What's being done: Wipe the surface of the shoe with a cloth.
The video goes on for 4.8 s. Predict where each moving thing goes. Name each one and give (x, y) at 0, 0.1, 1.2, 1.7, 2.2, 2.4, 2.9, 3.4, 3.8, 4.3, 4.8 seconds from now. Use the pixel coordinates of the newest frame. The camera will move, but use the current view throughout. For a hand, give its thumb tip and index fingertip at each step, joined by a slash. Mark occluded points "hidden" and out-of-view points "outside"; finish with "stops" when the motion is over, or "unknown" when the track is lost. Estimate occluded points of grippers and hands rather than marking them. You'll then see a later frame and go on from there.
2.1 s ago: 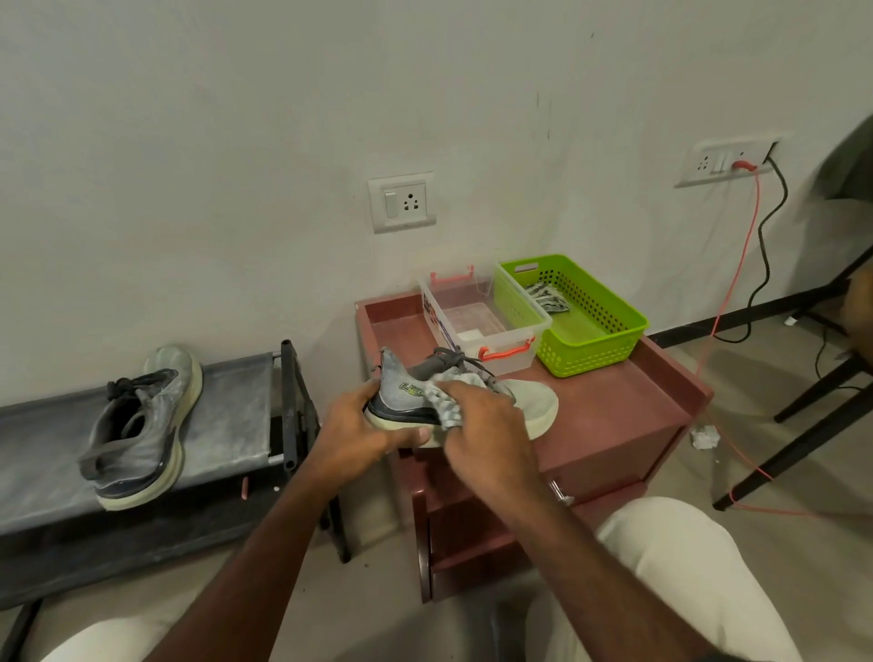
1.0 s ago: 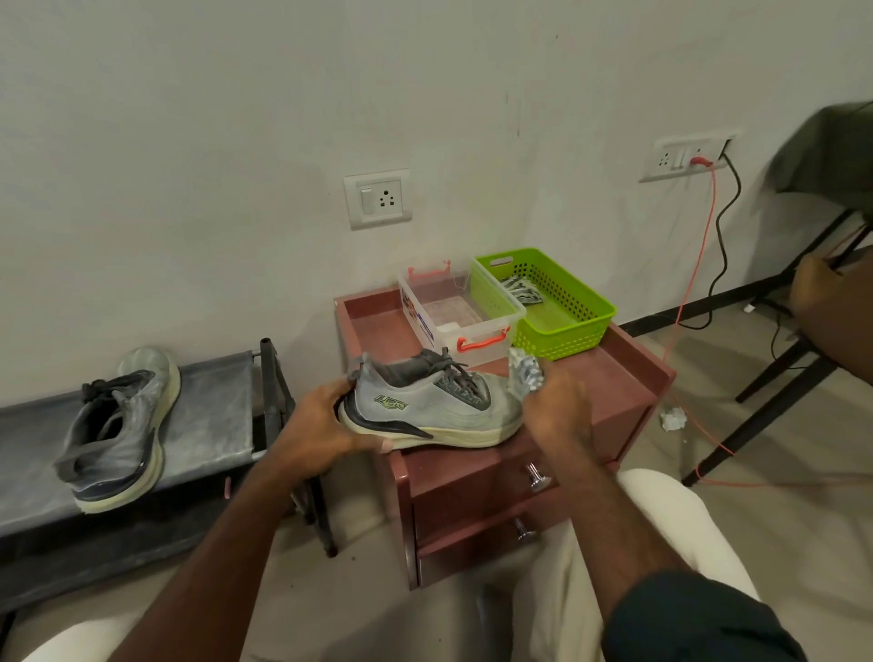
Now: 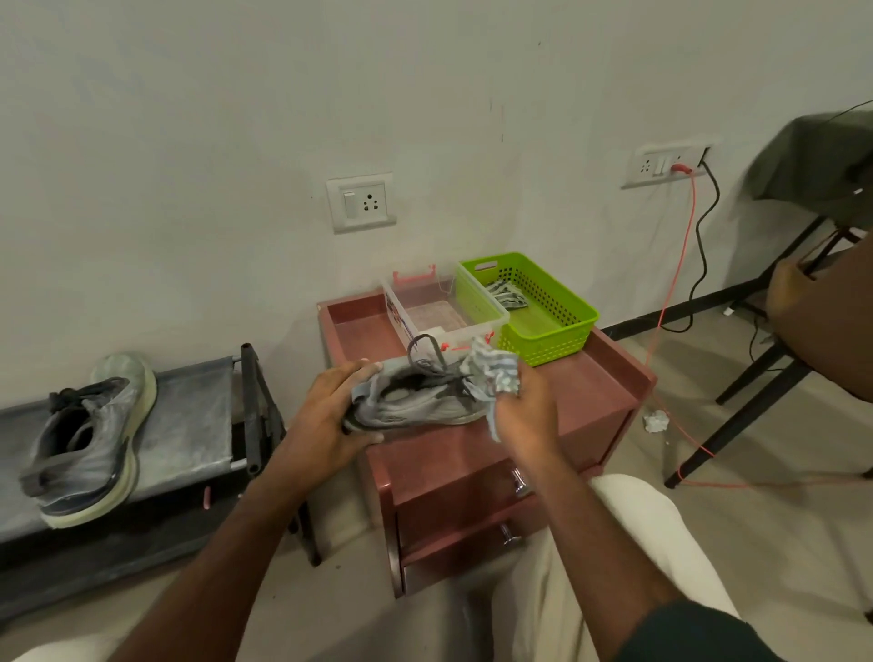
gray sneaker: (428, 392) (420, 395) (397, 407) (410, 413) (397, 421) (360, 397) (348, 366) (377, 371) (391, 377) (393, 389) (379, 408)
striped cloth: (490, 374) (463, 390) (445, 377) (488, 363) (467, 364) (449, 366) (429, 375) (427, 390) (441, 383) (433, 390) (239, 410)
left hand: (386, 441)/(375, 366) (393, 447)/(378, 367) (353, 372)/(357, 398) (359, 396)/(356, 417) (367, 408)/(360, 429) (338, 386)/(317, 383) (379, 400)/(310, 370) (416, 402)/(353, 381) (433, 416)/(383, 392) (419, 441)/(395, 426) (181, 448)/(135, 416)
right hand: (493, 387)/(475, 364) (470, 397)/(451, 374) (463, 385)/(437, 355) (492, 375)/(477, 348) (475, 372)/(471, 349) (459, 372)/(453, 346) (440, 377)/(432, 354) (438, 397)/(419, 373) (446, 400)/(429, 373) (450, 416)/(426, 381) (279, 427)/(241, 399)

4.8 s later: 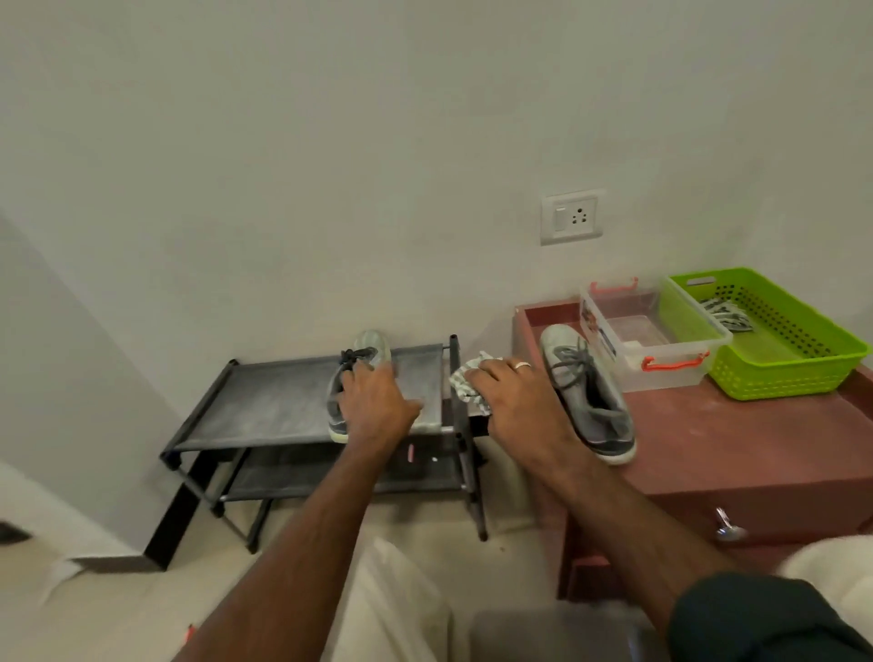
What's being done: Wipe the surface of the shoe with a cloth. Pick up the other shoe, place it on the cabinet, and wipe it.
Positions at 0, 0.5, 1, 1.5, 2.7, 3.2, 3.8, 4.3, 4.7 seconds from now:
gray sneaker: (357, 371) (356, 381) (544, 309) (637, 362) (623, 371) (611, 378) (607, 376) (619, 370) (602, 379)
striped cloth: (471, 381) (434, 392) (625, 322) (761, 329) (554, 388) (590, 373) (744, 310) (581, 367) (638, 359)
left hand: (422, 403)/(396, 373) (360, 408)/(348, 400) (490, 361)/(487, 345) (553, 387)/(554, 378) (556, 399)/(544, 379) (556, 395)/(537, 384) (554, 392)/(534, 382) (552, 398)/(541, 381) (554, 393)/(531, 374)
right hand: (499, 400)/(471, 373) (458, 407)/(435, 375) (649, 339)/(636, 292) (777, 368)/(781, 306) (570, 402)/(553, 364) (611, 410)/(590, 364) (750, 320)/(757, 292) (575, 388)/(566, 363) (650, 395)/(634, 360)

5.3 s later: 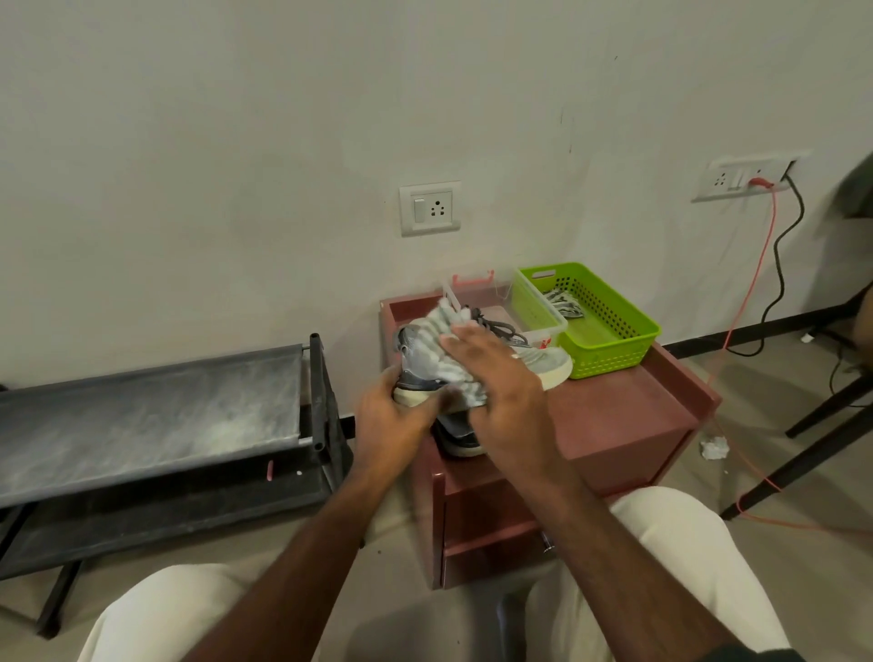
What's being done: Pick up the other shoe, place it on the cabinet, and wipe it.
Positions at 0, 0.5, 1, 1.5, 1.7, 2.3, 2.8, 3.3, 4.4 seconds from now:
striped cloth: (443, 347) (470, 339) (512, 338) (569, 346) (446, 369) (450, 367) (492, 334) (571, 332) (563, 352)
left hand: (452, 398)/(431, 381) (452, 398)/(433, 380) (447, 400)/(429, 377) (437, 397)/(423, 374) (428, 399)/(416, 377) (417, 401)/(410, 380) (417, 398)/(412, 377) (408, 405)/(406, 382) (425, 407)/(404, 359)
right hand: (462, 387)/(439, 349) (483, 373)/(466, 334) (514, 377)/(497, 334) (570, 354)/(570, 329) (473, 402)/(453, 363) (472, 398)/(451, 365) (488, 383)/(479, 341) (568, 352)/(565, 324) (558, 362)/(554, 336)

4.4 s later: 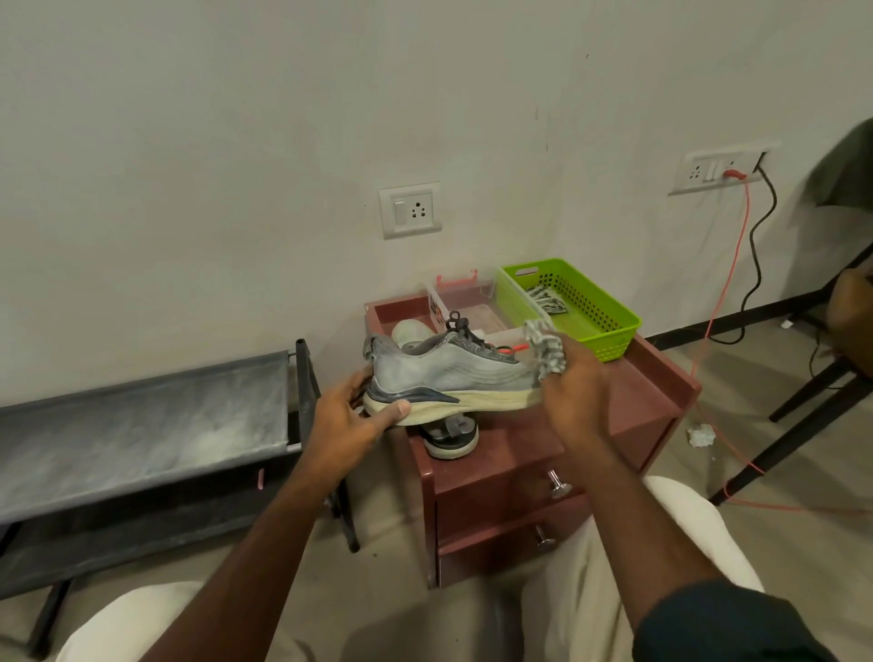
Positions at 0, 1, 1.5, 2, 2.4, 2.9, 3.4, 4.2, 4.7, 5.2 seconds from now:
gray sneaker: (453, 373) (449, 378) (433, 343) (455, 370) (452, 382) (470, 356) (419, 360) (394, 355) (412, 345) (416, 343)
striped cloth: (544, 348) (524, 367) (542, 340) (507, 340) (463, 352) (539, 308) (457, 386) (409, 373) (398, 399) (398, 393)
left hand: (410, 408)/(387, 361) (418, 414)/(392, 369) (401, 375)/(367, 333) (461, 410)/(425, 350) (468, 419)/(438, 352) (461, 408)/(425, 324) (420, 446)/(398, 384) (431, 428)/(354, 374) (413, 427)/(368, 372) (405, 415)/(368, 362)
right hand: (539, 357)/(534, 333) (526, 377)/(514, 362) (539, 364)/(540, 322) (517, 369)/(507, 334) (499, 370)/(472, 335) (528, 331)/(516, 323) (435, 413)/(445, 379) (433, 408)/(401, 380) (421, 418)/(386, 401) (431, 389)/(399, 370)

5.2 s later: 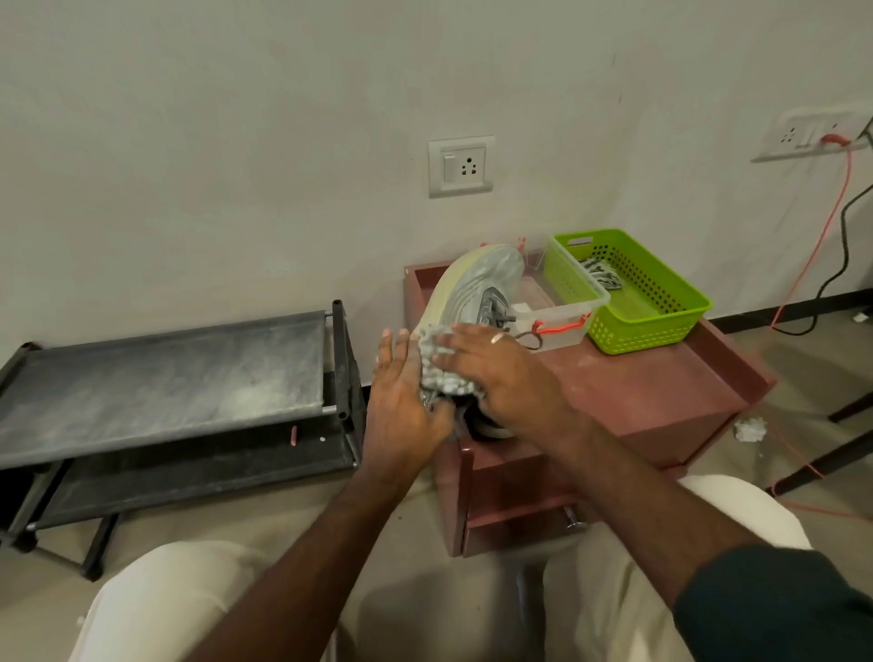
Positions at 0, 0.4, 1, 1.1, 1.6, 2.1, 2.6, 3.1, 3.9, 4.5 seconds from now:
gray sneaker: (467, 311) (467, 317) (458, 336) (459, 335) (464, 324) (465, 323) (468, 334) (460, 326) (465, 329) (475, 338)
striped cloth: (443, 363) (442, 380) (490, 306) (509, 289) (457, 386) (430, 385) (536, 277) (508, 293) (565, 257) (569, 282)
left hand: (449, 388)/(413, 328) (450, 391)/(416, 333) (432, 403)/(407, 334) (431, 403)/(406, 334) (433, 393)/(404, 335) (438, 394)/(414, 346) (419, 376)/(418, 325) (430, 355)/(439, 299) (441, 367)/(447, 321) (464, 376)/(477, 344)
right hand: (480, 363)/(445, 339) (464, 379)/(434, 362) (515, 325)/(488, 304) (542, 317)/(510, 279) (494, 374)/(463, 371) (449, 391)/(416, 377) (543, 309)/(526, 264) (511, 310)/(498, 279) (559, 294)/(560, 232) (566, 281)/(572, 262)

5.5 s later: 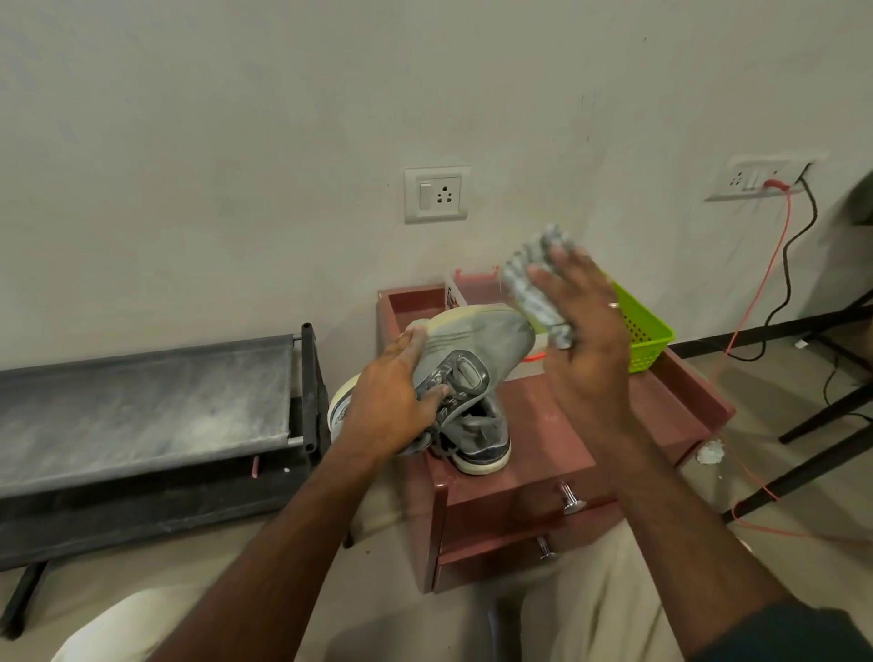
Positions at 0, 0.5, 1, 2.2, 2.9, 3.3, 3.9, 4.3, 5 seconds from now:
gray sneaker: (439, 377) (446, 373) (449, 375) (439, 374) (419, 379) (436, 377) (423, 364) (417, 371) (415, 368)
striped cloth: (537, 281) (506, 387) (496, 383) (487, 391) (482, 325) (515, 306) (492, 334) (445, 357) (442, 366)
left hand: (447, 385)/(423, 318) (459, 386)/(437, 327) (461, 384)/(440, 329) (445, 379)/(429, 332) (395, 446)/(381, 368) (411, 411)/(402, 372) (408, 401)/(401, 382) (402, 391)/(399, 392) (402, 387)/(398, 392)
right hand: (546, 310)/(532, 268) (524, 387)/(506, 363) (504, 420)/(481, 381) (504, 403)/(480, 379) (498, 374)/(464, 332) (525, 358)/(515, 297) (511, 356)/(494, 316) (458, 395)/(434, 346) (438, 400)/(425, 357)

